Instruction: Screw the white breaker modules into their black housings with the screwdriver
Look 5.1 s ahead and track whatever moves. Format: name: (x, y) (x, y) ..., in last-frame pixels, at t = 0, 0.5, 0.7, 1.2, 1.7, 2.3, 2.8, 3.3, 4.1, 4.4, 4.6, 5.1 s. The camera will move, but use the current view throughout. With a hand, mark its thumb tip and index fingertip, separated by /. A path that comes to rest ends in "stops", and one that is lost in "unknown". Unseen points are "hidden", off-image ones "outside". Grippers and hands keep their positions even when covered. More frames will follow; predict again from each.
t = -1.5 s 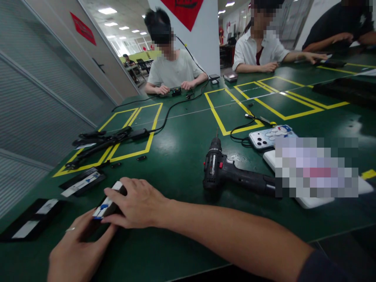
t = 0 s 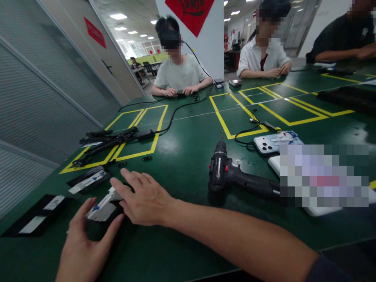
white breaker module in black housing: (106, 209) (110, 207) (110, 205) (124, 203) (120, 191) (124, 188) (124, 188) (117, 191) stops
small black mounting clip: (147, 159) (147, 159) (147, 159) (147, 159) (147, 159) (147, 159) (147, 159) (111, 185) stops
right hand: (123, 203)/(118, 180) (127, 206)/(114, 186) (128, 206)/(113, 185) (131, 203)/(128, 182) (134, 199)/(132, 176) (153, 159)/(154, 151) (149, 162)/(147, 162) (115, 189)/(113, 182) (111, 189)/(111, 185) (119, 187)/(113, 184) (120, 186)/(114, 185) (118, 187)/(116, 185)

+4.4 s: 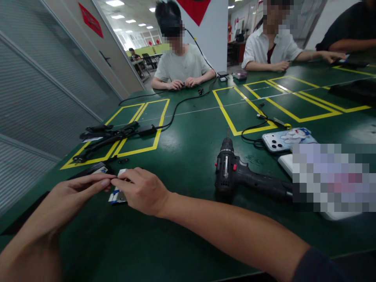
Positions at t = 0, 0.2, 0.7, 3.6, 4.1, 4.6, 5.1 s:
white breaker module in black housing: (119, 189) (118, 188) (117, 189) (128, 181) (128, 179) (134, 180) (144, 176)
left hand: (111, 182)/(112, 179) (114, 183)/(114, 179) (113, 186)/(114, 181) (124, 180)/(130, 170) (130, 171)/(134, 176) (136, 171)/(145, 172) (144, 169)/(153, 168)
right hand: (121, 186)/(115, 182) (123, 185)/(116, 183) (121, 186)/(119, 183) (126, 177)/(138, 158) (138, 175)/(148, 163) unknown

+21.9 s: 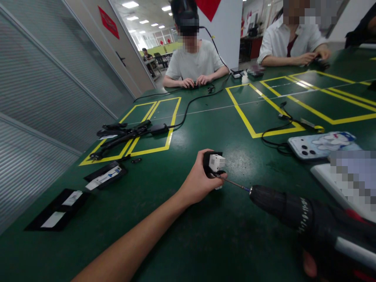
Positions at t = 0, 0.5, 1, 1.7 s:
white breaker module in black housing: (215, 167) (202, 163) (201, 171) (206, 173)
black cordless drill driver: hidden hidden (297, 217) (257, 187)
left hand: (226, 175)/(216, 154) (212, 162)/(206, 155) (211, 174)/(204, 161) (212, 180)/(205, 160)

